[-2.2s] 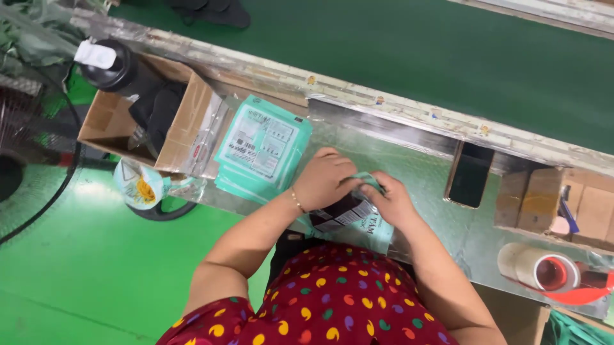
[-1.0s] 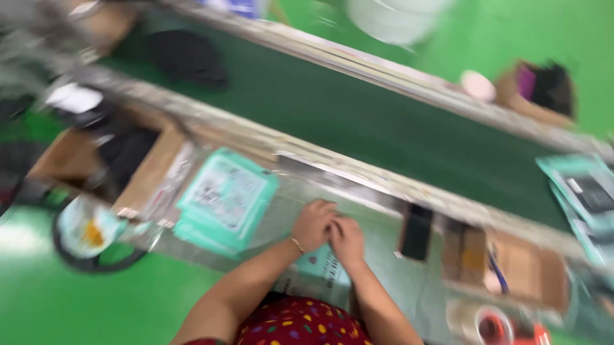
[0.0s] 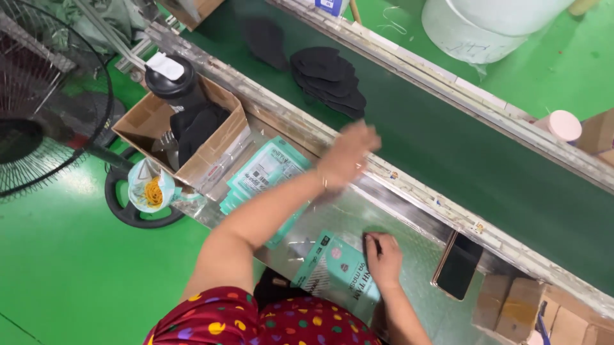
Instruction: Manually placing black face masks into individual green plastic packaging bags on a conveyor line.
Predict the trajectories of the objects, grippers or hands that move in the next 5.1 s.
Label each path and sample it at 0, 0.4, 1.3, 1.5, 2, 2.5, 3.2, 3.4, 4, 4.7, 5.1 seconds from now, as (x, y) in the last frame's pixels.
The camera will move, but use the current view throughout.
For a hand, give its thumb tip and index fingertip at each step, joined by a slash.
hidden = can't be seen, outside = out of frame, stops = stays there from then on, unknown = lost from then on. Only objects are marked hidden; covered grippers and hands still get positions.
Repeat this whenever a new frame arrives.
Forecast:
stack of black face masks: (327, 80) (330, 76) (381, 236) (368, 242) (385, 247) (378, 249) (377, 229) (347, 262) (341, 264) outside hidden
green plastic packaging bag: (271, 173) (271, 173) (271, 173) (271, 173) (271, 173) (306, 180) (339, 238) (338, 261) (345, 258) outside hidden
left hand: (363, 161)/(377, 141) (320, 91)/(321, 88) (356, 244)/(368, 202) (347, 242)/(364, 203) (309, 176)/(314, 169) (326, 198)/(327, 193) (350, 208)/(347, 205) (365, 240)/(369, 240) (366, 245)/(364, 238) (359, 217)/(362, 207) (365, 229)/(373, 223)
right hand: (369, 238)/(370, 236) (370, 239)/(372, 237) (373, 245)/(422, 227) (353, 262)/(378, 225) (370, 251)/(375, 239) (370, 244)/(376, 231) (374, 245)/(373, 235) (341, 272)/(342, 262) (366, 249)/(366, 248) (562, 288)/(564, 285) (365, 239)/(370, 231)

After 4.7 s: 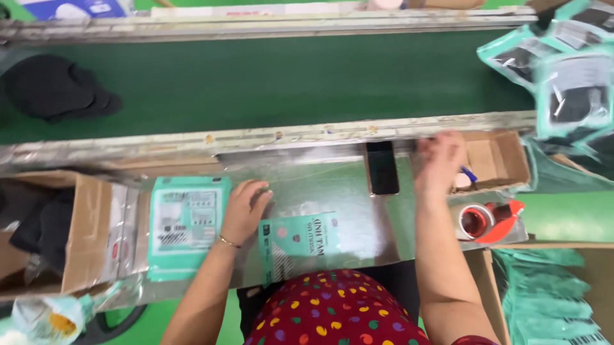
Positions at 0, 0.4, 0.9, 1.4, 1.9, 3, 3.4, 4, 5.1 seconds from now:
stack of black face masks: (58, 88) (58, 88) (58, 88) (58, 88) (138, 81) (300, 192) (290, 209) (298, 211) (272, 222)
green plastic packaging bag: (188, 223) (188, 223) (188, 223) (188, 223) (188, 223) (188, 223) (188, 223) (186, 223) (250, 245)
left hand: (268, 196)/(266, 185) (288, 198)/(290, 188) (283, 198)/(285, 192) (279, 197)/(284, 189) (165, 109)/(142, 80) (275, 207)/(220, 163) (289, 217)/(273, 177) (203, 192)/(192, 189) (259, 202)/(262, 200)
right hand: (447, 137)/(449, 132) (293, 206)/(291, 197) (293, 205)/(291, 198) (293, 205)/(292, 200) (290, 207)/(289, 202) (312, 206)/(310, 192) (307, 219)/(305, 202) (314, 214)/(299, 206) (303, 226)/(298, 220)

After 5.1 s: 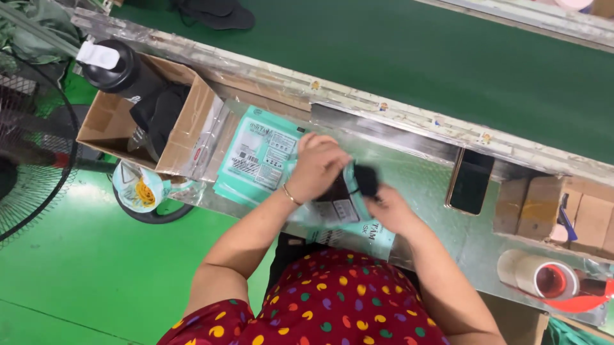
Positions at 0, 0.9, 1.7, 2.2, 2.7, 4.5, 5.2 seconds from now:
stack of black face masks: (347, 185) (343, 210) outside hidden hidden hidden hidden
green plastic packaging bag: (326, 196) (343, 206) outside hidden hidden hidden hidden
stack of black face masks: (215, 13) (215, 13) (215, 13) (215, 13) (215, 13) (215, 13) (288, 13)
left hand: (344, 162)/(347, 161) (363, 190)/(358, 185) (346, 160)/(348, 145) (361, 177)/(364, 166) (361, 182)/(363, 169) (369, 198)/(369, 177) (313, 57)/outside
right hand: (365, 202)/(362, 194) (366, 192)/(365, 184) (575, 185)/(609, 184) (370, 173)/(371, 166) (370, 166)/(372, 162) (375, 171)/(377, 167) (369, 181)/(370, 179)

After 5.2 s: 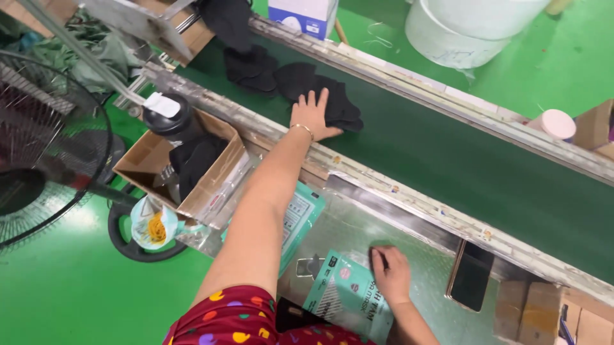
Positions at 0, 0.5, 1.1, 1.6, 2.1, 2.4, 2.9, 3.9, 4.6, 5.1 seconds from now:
stack of black face masks: (321, 98) (355, 178) (378, 261) (363, 278) (377, 269) (396, 249) (378, 250) (350, 285) hidden hidden
green plastic packaging bag: (293, 217) (293, 217) (293, 217) (293, 217) (283, 214) (335, 221) (335, 265) (347, 282) hidden hidden
stack of black face masks: (251, 69) (251, 69) (251, 69) (251, 69) (251, 69) (251, 69) (251, 69) (251, 69) (313, 101) (397, 242)
left hand: (337, 134)/(326, 86) (343, 183)/(358, 175) (359, 293)/(370, 230) (333, 253)/(354, 243) (305, 205)/(300, 198) (337, 257)/(349, 252) (345, 226)/(342, 225) (362, 262)/(356, 252) (337, 133)/(322, 97) (372, 238)/(393, 232)
right hand: (374, 253)/(375, 251) (369, 248)/(403, 234) (366, 270)/(395, 239) (364, 274)/(368, 250) (374, 276)/(380, 266) (379, 254)/(379, 247) (375, 264)/(373, 251) (369, 267)/(373, 266) (475, 275)/(480, 267) (399, 249)/(406, 224)

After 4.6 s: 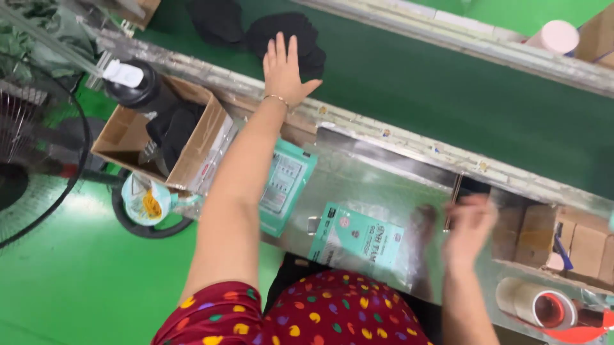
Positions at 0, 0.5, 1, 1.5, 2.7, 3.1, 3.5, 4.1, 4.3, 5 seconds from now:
stack of black face masks: (287, 43) (390, 180) (366, 201) (375, 208) (352, 227) (342, 231) (352, 225) (473, 155) outside hidden
green plastic packaging bag: (283, 182) (283, 182) (283, 182) (270, 179) (345, 230) (346, 228) (362, 220) (478, 159) outside hidden
left hand: (318, 76)/(295, 35) (364, 182)/(384, 173) (350, 206)/(356, 173) (287, 156)/(280, 147) (367, 208)/(364, 204) (363, 209)/(357, 204) (362, 206)/(355, 198) (340, 177)/(340, 162) (343, 187)/(343, 176) (368, 201)/(369, 194)
right hand: (470, 207)/(475, 198) (392, 190)/(398, 164) (365, 222)/(374, 191) (371, 218)/(369, 202) (349, 238)/(348, 230) (363, 212)/(364, 210) (364, 212)/(367, 211) (495, 195)/(491, 196) (546, 200)/(549, 199) (376, 194)/(374, 188)

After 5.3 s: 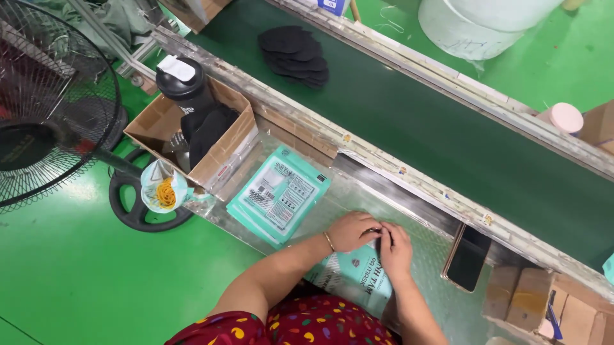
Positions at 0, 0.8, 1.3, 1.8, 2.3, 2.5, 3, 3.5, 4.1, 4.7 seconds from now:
stack of black face masks: (293, 55) (323, 69) (398, 238) (378, 233) (394, 241) (385, 238) (402, 224) (377, 231) (355, 256) (349, 259)
green plastic packaging bag: (281, 193) (281, 193) (281, 193) (281, 193) (281, 193) (288, 194) (343, 198) (337, 235) (346, 250) (356, 255)
left hand: (378, 237)/(378, 229) (330, 94)/(330, 87) (364, 236)/(382, 211) (354, 248)/(367, 200) (320, 191)/(328, 185) (309, 178)/(305, 170) (345, 229)/(354, 227) (355, 206)/(353, 202) (370, 228)/(370, 227) (370, 237)/(365, 232)
right hand: (384, 230)/(383, 224) (378, 233)/(379, 228) (381, 239)/(402, 223) (365, 254)/(367, 237) (380, 248)/(382, 235) (376, 249)/(375, 236) (384, 231)/(386, 225) (377, 243)/(375, 233) (349, 257)/(350, 250) (371, 246)/(372, 238)

